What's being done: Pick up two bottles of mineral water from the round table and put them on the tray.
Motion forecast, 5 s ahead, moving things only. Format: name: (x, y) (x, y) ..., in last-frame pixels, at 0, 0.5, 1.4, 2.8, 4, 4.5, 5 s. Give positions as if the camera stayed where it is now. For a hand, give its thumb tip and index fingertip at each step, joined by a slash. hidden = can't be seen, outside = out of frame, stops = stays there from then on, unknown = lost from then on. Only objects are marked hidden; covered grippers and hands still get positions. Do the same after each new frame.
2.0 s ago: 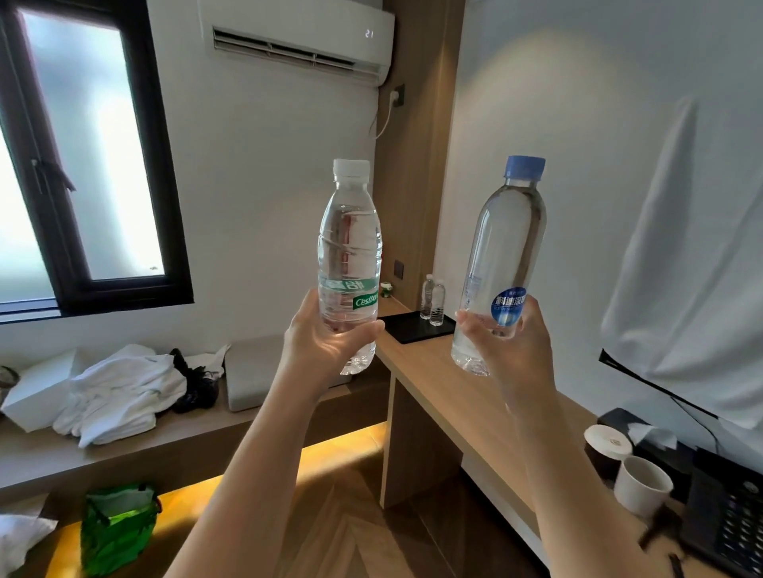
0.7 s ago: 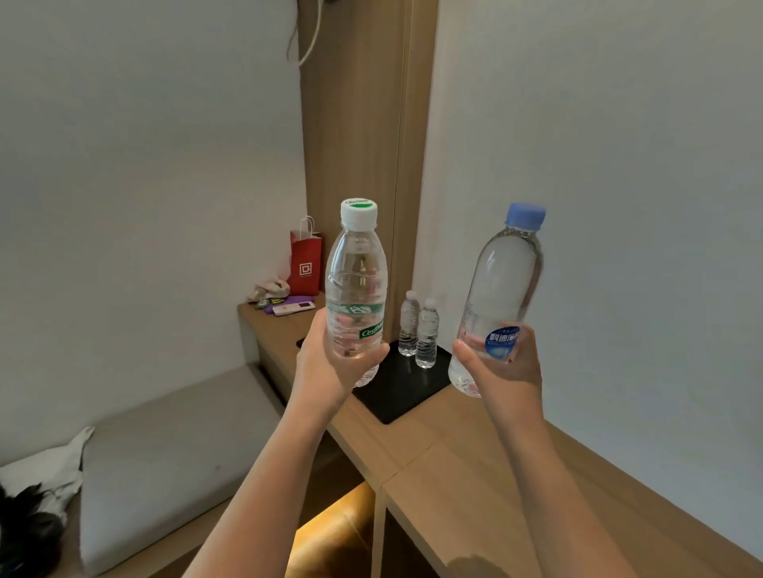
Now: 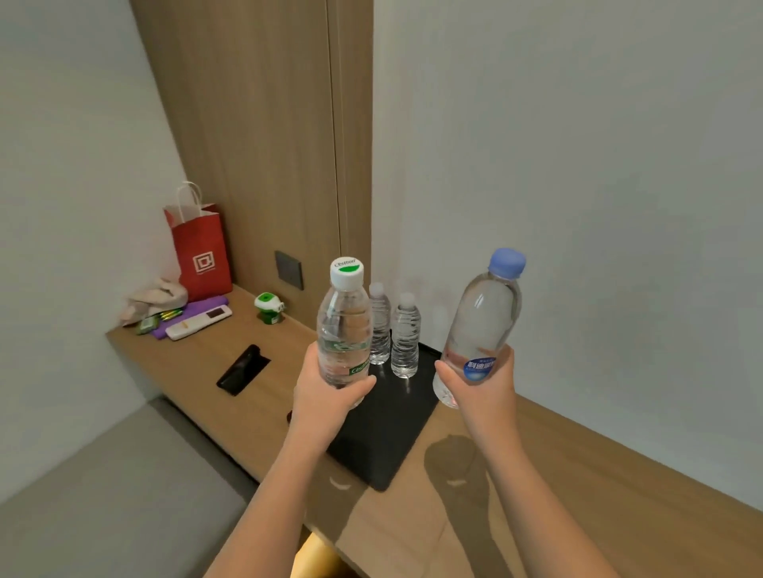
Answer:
green-label water bottle: (345, 331) (342, 320) (351, 326) (354, 347) hidden hidden hidden
blue-capped water bottle: (480, 327) (418, 336) (426, 337) (432, 364) hidden hidden hidden
left hand: (375, 381)/(341, 338) (356, 366)/(347, 336) (361, 370)/(357, 347) (438, 530)/(422, 456) unknown
right hand: (434, 362)/(477, 338) (402, 370)/(431, 349) (411, 369)/(441, 355) outside unknown

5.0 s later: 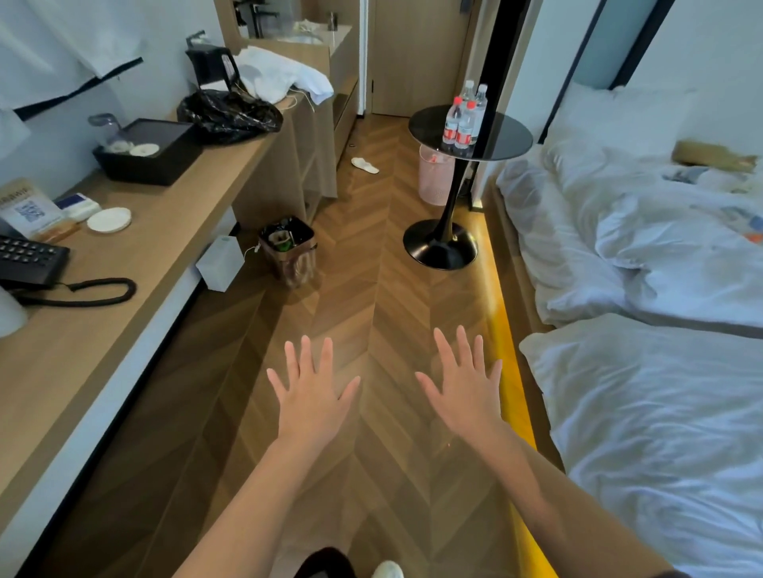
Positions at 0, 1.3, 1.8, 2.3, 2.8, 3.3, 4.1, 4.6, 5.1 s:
white-capped bottle with red lettering: (467, 98) (467, 98) (467, 98) (467, 98) (467, 98) (467, 98) (457, 90) (442, 105) (443, 108)
left hand: (355, 372)/(325, 335) (428, 201)/(410, 183) (460, 159)/(441, 145) (466, 139)/(448, 128) (454, 102)/(442, 92) (469, 79)/(463, 64) (458, 79)/(455, 76) (443, 91)/(441, 88) (448, 98)/(442, 94)
right hand: (418, 367)/(439, 326) (468, 211)/(484, 192) (489, 163)/(498, 147) (491, 146)/(499, 132) (486, 111)/(495, 98) (481, 89)/(487, 80) (482, 94)/(487, 94) (487, 98)/(491, 98) (485, 102)/(491, 101)

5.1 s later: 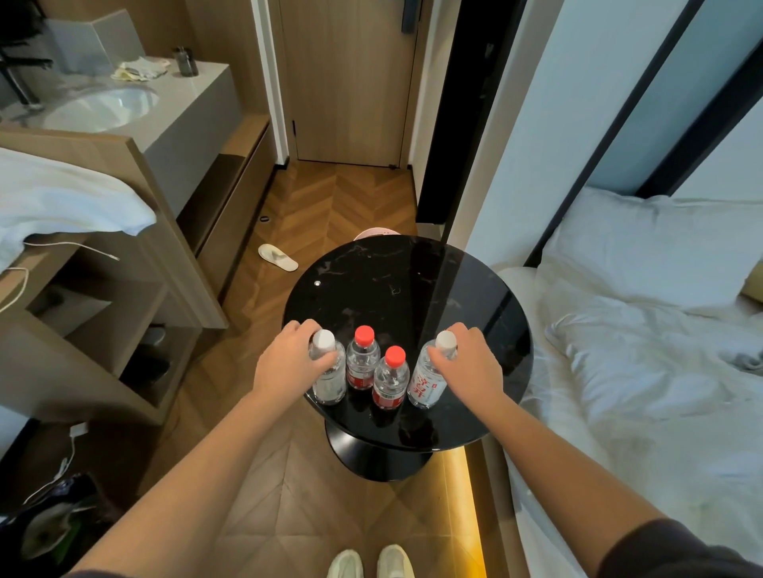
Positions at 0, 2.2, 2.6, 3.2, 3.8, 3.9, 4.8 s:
white-capped bottle with red lettering: (328, 368) outside outside hidden hidden hidden hidden
white-capped bottle with red lettering: (432, 371) (312, 459) outside hidden hidden hidden hidden
left hand: (335, 349)/(322, 335) outside unknown
right hand: (431, 343)/(447, 335) (322, 517)/(310, 475) outside unknown

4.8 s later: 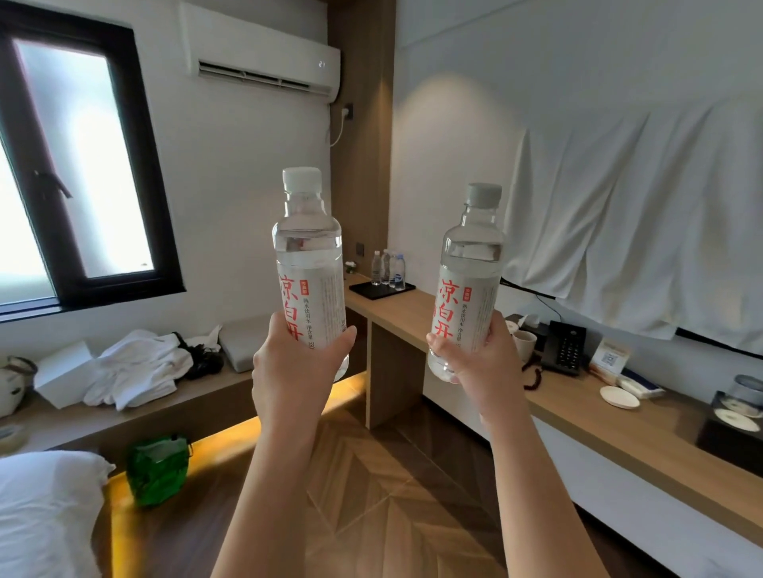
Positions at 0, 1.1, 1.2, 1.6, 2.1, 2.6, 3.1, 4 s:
white-capped bottle with red lettering: (310, 274) (366, 239) (366, 239) (354, 224) (342, 223) (351, 226) (359, 228) (365, 256)
white-capped bottle with red lettering: (467, 282) (442, 242) (439, 240) (417, 228) (394, 223) (397, 226) (394, 228) (380, 257)
left hand: (351, 326)/(300, 305) (385, 265)/(359, 255) (383, 264)/(358, 254) (368, 245)/(349, 236) (353, 241)/(338, 232) (360, 241)/(348, 234) (368, 243)/(356, 235) (368, 270)/(365, 267)
right hand: (429, 337)/(465, 307) (423, 266)/(444, 251) (421, 264)/(441, 250) (400, 246)/(417, 235) (377, 238)/(393, 229) (382, 238)/(395, 233) (382, 238)/(394, 235) (374, 273)/(384, 266)

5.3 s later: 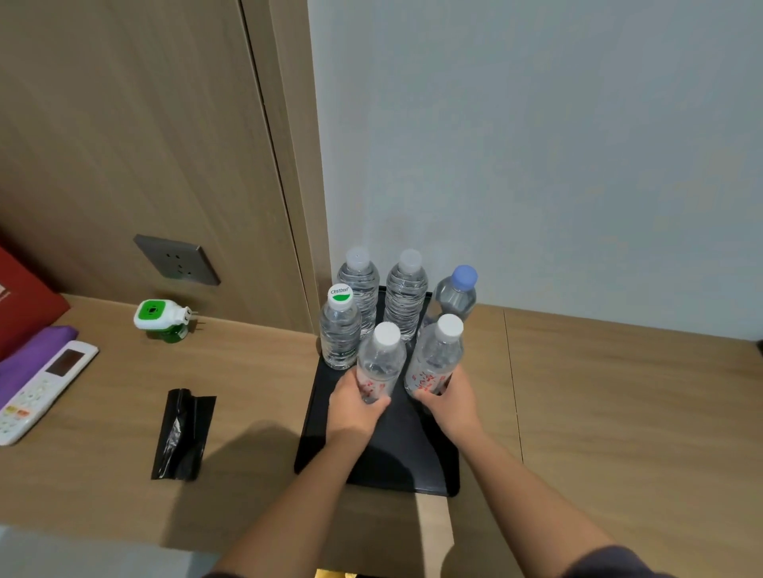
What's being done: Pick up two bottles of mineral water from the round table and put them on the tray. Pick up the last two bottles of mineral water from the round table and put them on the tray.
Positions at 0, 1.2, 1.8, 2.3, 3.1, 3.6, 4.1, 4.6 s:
white-capped bottle with red lettering: (380, 364) (416, 385) hidden hidden hidden hidden hidden hidden
white-capped bottle with red lettering: (435, 358) (469, 384) hidden hidden hidden hidden hidden hidden
left hand: (390, 400)/(368, 375) (533, 537)/(490, 456) outside outside outside unknown
right hand: (412, 395)/(429, 367) outside/(680, 543) outside unknown

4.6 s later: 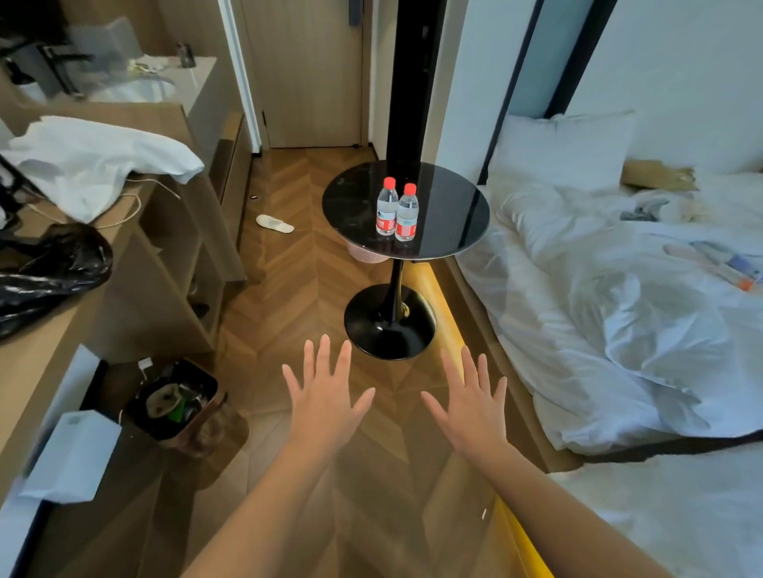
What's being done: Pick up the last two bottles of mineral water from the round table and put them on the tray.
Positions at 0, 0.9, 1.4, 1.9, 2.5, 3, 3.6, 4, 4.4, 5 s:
red-capped water bottle: (386, 207) (386, 207) (386, 207) (389, 210) (389, 219) (379, 180) (357, 155) (338, 168) (311, 208) (337, 410)
red-capped water bottle: (407, 213) (407, 213) (407, 213) (419, 209) (419, 217) (428, 157) (398, 132) (362, 145) (319, 180) (273, 324)
left hand: (373, 380)/(343, 336) (400, 252)/(376, 233) (385, 212)/(368, 192) (397, 214)/(393, 197) (397, 222)/(390, 212) (394, 187)/(384, 173) (378, 163)/(362, 147) (367, 164)/(334, 161) (343, 197)/(309, 203) (362, 366)/(345, 389)
right hand: (421, 388)/(444, 347) (436, 244)/(442, 221) (402, 210)/(413, 193) (410, 203)/(422, 196) (409, 223)/(417, 209) (417, 151)/(425, 149) (389, 137)/(387, 136) (365, 153)/(354, 148) (333, 195)/(314, 180) (321, 342)/(278, 326)

